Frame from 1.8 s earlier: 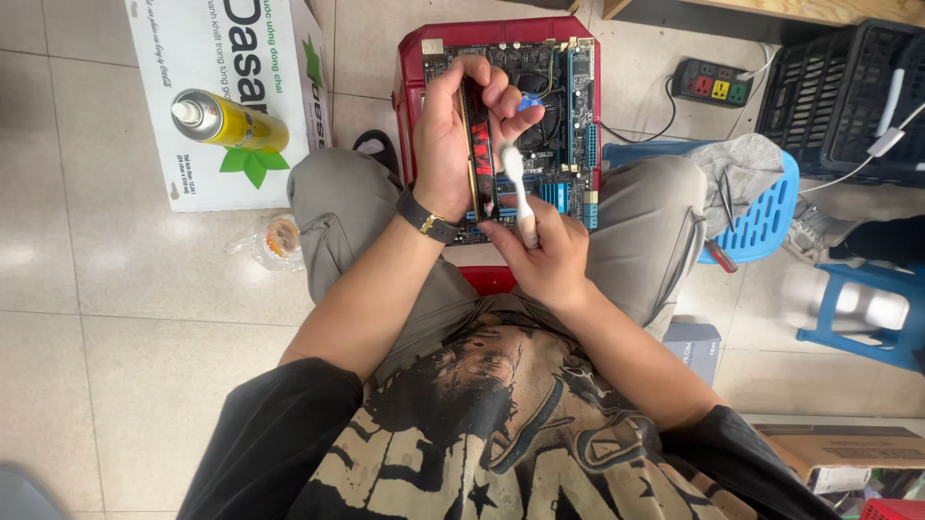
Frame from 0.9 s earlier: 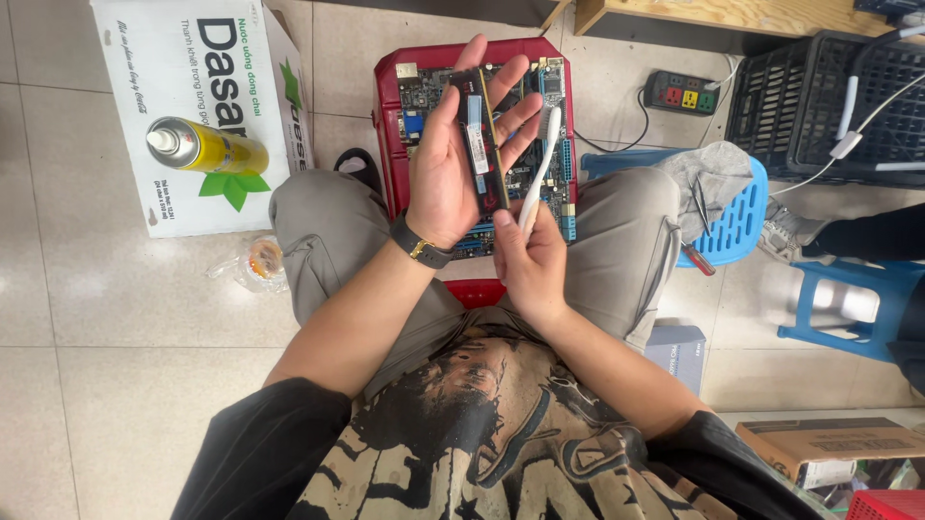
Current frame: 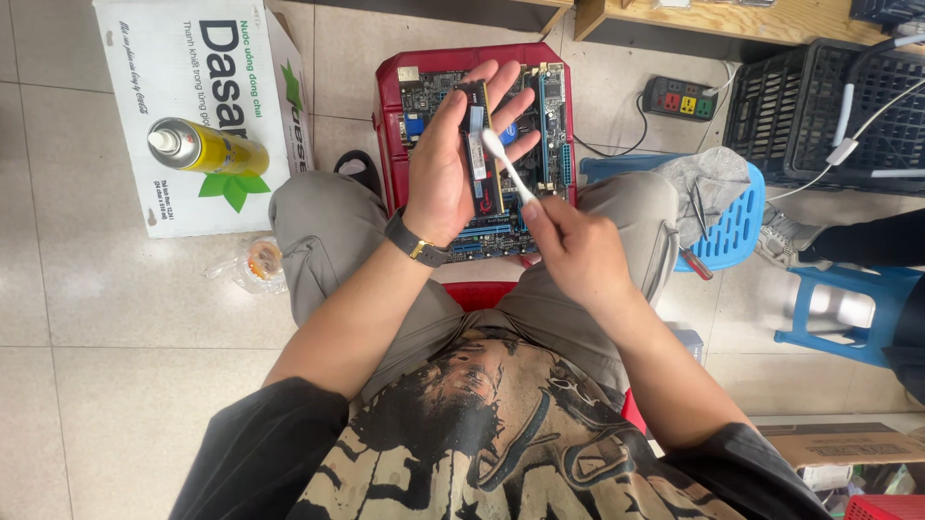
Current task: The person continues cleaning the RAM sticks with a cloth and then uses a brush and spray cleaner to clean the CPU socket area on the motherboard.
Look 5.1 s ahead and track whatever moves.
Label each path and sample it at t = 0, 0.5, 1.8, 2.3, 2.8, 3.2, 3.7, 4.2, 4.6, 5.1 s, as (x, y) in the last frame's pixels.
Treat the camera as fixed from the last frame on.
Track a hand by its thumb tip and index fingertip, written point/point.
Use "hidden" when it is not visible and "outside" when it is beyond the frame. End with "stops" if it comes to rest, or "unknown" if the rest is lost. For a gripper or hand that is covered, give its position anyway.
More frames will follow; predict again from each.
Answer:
black and red RAM stick: (481, 150) (486, 165) (501, 171) (500, 171) (502, 172) (510, 176) (506, 165) (500, 161) (471, 140) (457, 136)
white toothbrush: (517, 179) (528, 167) (543, 190) (551, 174) (525, 213) (548, 165) (544, 167) (517, 233) (510, 218) (713, 185)
left hand: (460, 96)/(496, 67) (476, 104)/(516, 93) (495, 115)/(534, 94) (493, 117)/(530, 99) (493, 114)/(528, 106) (493, 110)/(542, 96) (494, 112)/(527, 79) (491, 108)/(524, 76) (453, 91)/(476, 52) (440, 79)/(466, 80)
right hand: (532, 209)/(542, 231) (543, 194)/(561, 215) (560, 220)/(569, 238) (564, 206)/(569, 220) (538, 236)/(551, 254) (555, 196)/(563, 222) (551, 197)/(561, 224) (524, 255)/(532, 267) (517, 244)/(519, 266) (701, 204)/(668, 213)

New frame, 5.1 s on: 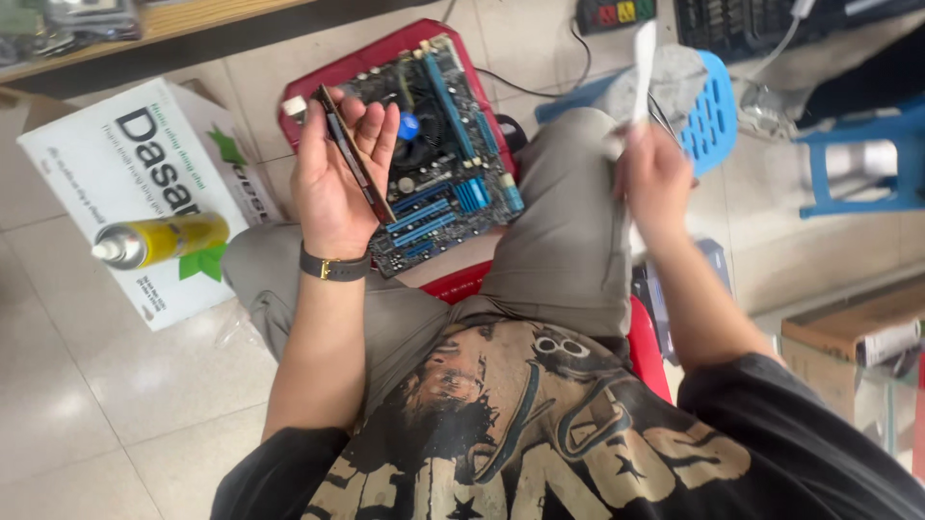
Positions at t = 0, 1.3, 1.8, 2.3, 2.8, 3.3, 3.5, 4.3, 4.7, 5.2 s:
black and red RAM stick: (354, 155) (459, 166) (510, 104) (472, 99) (470, 101) (467, 100) (466, 100) (466, 96) (466, 94) (464, 110)
white toothbrush: (640, 104) (683, 119) stops
left hand: (313, 107)/(339, 98) (400, 96)/(491, 118) (303, 90)/(328, 77) (308, 77)/(318, 76) (318, 77)/(327, 79) (318, 78)/(327, 80) (320, 78)/(329, 81) (324, 79)/(333, 83) (379, 87)/(362, 60) (490, 163)/(447, 31)
right hand: (637, 127)/(613, 145) (506, 171)/(483, 159) (511, 105)/(520, 116) (475, 92)/(480, 107) (469, 89)/(478, 107) (472, 94)/(479, 110) (470, 93)/(478, 110) (473, 89)/(477, 102) (472, 89)/(476, 97) (466, 85)/(476, 104)

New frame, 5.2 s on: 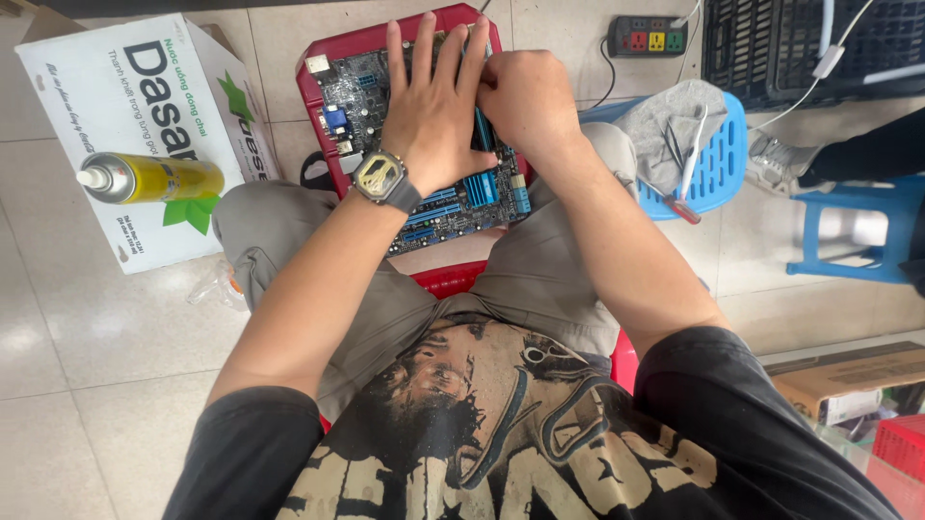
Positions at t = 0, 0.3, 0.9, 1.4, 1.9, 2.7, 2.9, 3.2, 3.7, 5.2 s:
left hand: (501, 162)/(482, 20) (496, 164)/(488, 24) (498, 167)/(488, 20) (496, 168)/(476, 16) (492, 163)/(463, 20) (490, 165)/(467, 30) (489, 163)/(467, 30) (494, 164)/(464, 22) (327, 100)/(277, 81) (331, 102)/(310, 73)
right hand: (491, 80)/(497, 100) (492, 81)/(499, 103) (488, 86)/(498, 105) (476, 93)/(483, 97) (484, 89)/(506, 64) (470, 100)/(492, 70) (470, 100)/(492, 70) (474, 98)/(491, 69) (496, 87)/(493, 81) (466, 43)/(471, 35)

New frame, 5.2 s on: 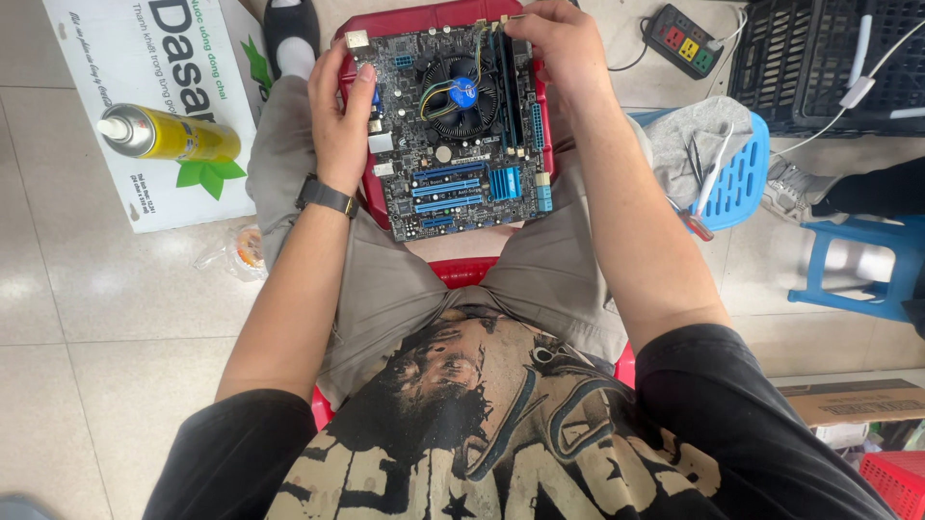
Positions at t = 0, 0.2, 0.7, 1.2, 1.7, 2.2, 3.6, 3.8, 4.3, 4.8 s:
black and red RAM stick: (510, 87) (510, 87) (510, 86) (494, 87) (492, 39) (477, 71) (477, 71) (477, 71) (463, 93) (403, 127)
motherboard with CPU fan: (457, 130) (455, 129) (454, 127) (446, 131) (465, 119) (478, 139) (478, 139) (478, 139) (480, 159) (451, 180)
red plastic stool: (441, 116) (439, 115) (439, 115) (430, 119) (439, 108) (445, 150) stops
red plastic chair: (461, 272) (461, 272) (461, 272) (461, 272) (461, 272) (461, 272) (447, 280) (455, 292) stops
left hand: (365, 73)/(345, 42) (365, 72)/(348, 42) (356, 66)/(337, 43) (344, 90)/(319, 89) (368, 147)/(359, 134) (403, 210)/(405, 238) (302, 400)/(297, 383) (275, 361)/(254, 337) (401, 143)/(371, 127) (394, 194)/(352, 182)
right hand: (509, 28)/(514, 20) (510, 29)/(526, 36) (547, 80)/(530, 80) (561, 75)/(524, 84) outside (646, 238)/(647, 226) (630, 340)/(608, 364) (624, 310)/(618, 303) (594, 167)/(599, 137) (562, 155)/(548, 113)

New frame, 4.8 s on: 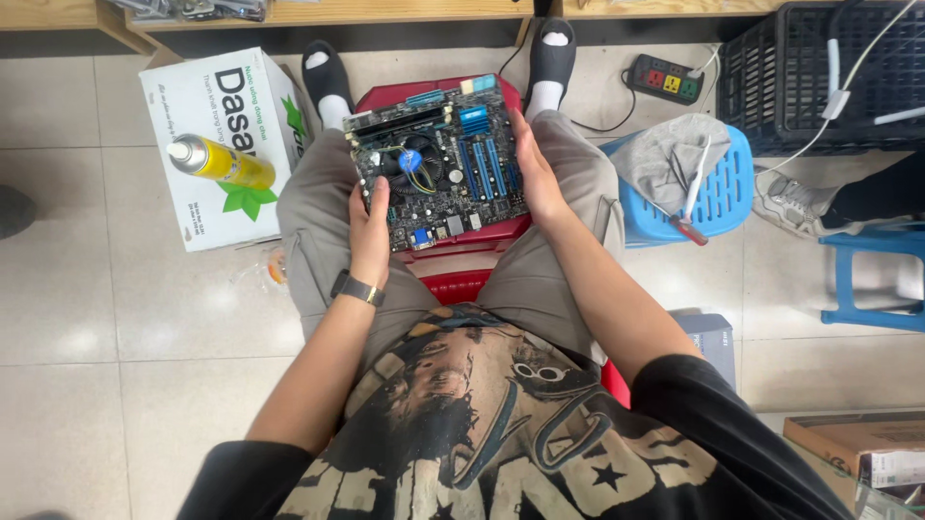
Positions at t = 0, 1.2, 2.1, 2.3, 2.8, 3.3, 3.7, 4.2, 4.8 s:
black and red RAM stick: (397, 124) (414, 103) stops
white toothbrush: (697, 179) (697, 179) (697, 179) (697, 179) (697, 179) (703, 178) (674, 134) (495, 146) (506, 131)
left hand: (386, 170)/(358, 175) (390, 175)/(371, 158) (371, 173)/(365, 167) (350, 180)/(348, 173) (357, 236)/(301, 212) (354, 232)/(300, 212) (350, 232)/(297, 213) (342, 232)/(297, 214) (415, 142)/(404, 137)
right hand: (528, 137)/(519, 110) (522, 145)/(529, 118) (524, 144)/(528, 122) (558, 141)/(554, 124) (700, 220)/(712, 218) (685, 198)/(696, 199) (665, 171)/(682, 163) (518, 172)/(517, 153) (527, 164)/(522, 154)

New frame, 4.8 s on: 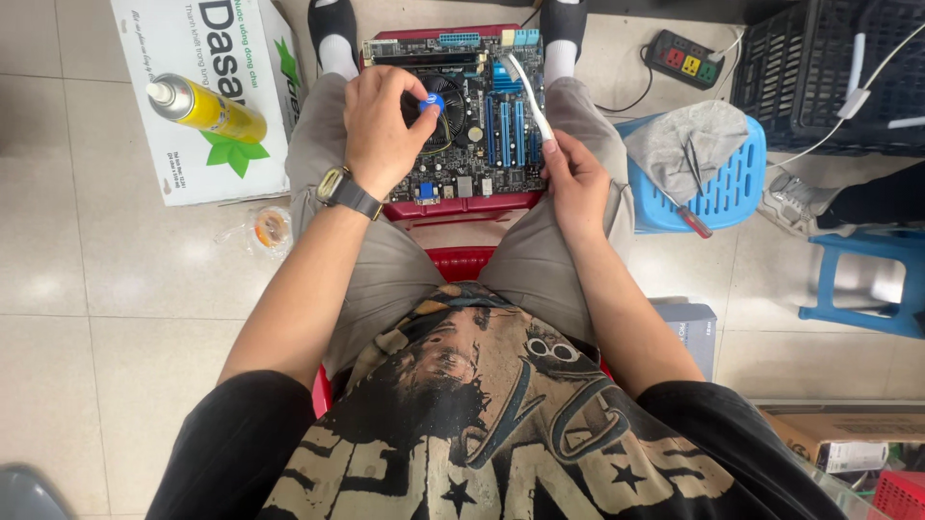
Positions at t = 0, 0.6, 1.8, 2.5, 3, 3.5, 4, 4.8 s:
white toothbrush: (533, 105) (532, 103) (517, 66) (486, 57) (496, 157) (483, 150) (530, 110) (591, 98)
left hand: (432, 109)/(421, 102) (449, 104)/(425, 78) (432, 113)/(417, 69) (427, 114)/(413, 68) (436, 115)/(445, 107) stops
right hand: (551, 144)/(545, 132) (546, 142)/(541, 131) (494, 90)/(499, 69) (473, 75)/(477, 67) (491, 172)/(495, 126) (480, 167)/(482, 128) (542, 130)/(523, 92) (593, 141)/(596, 102)

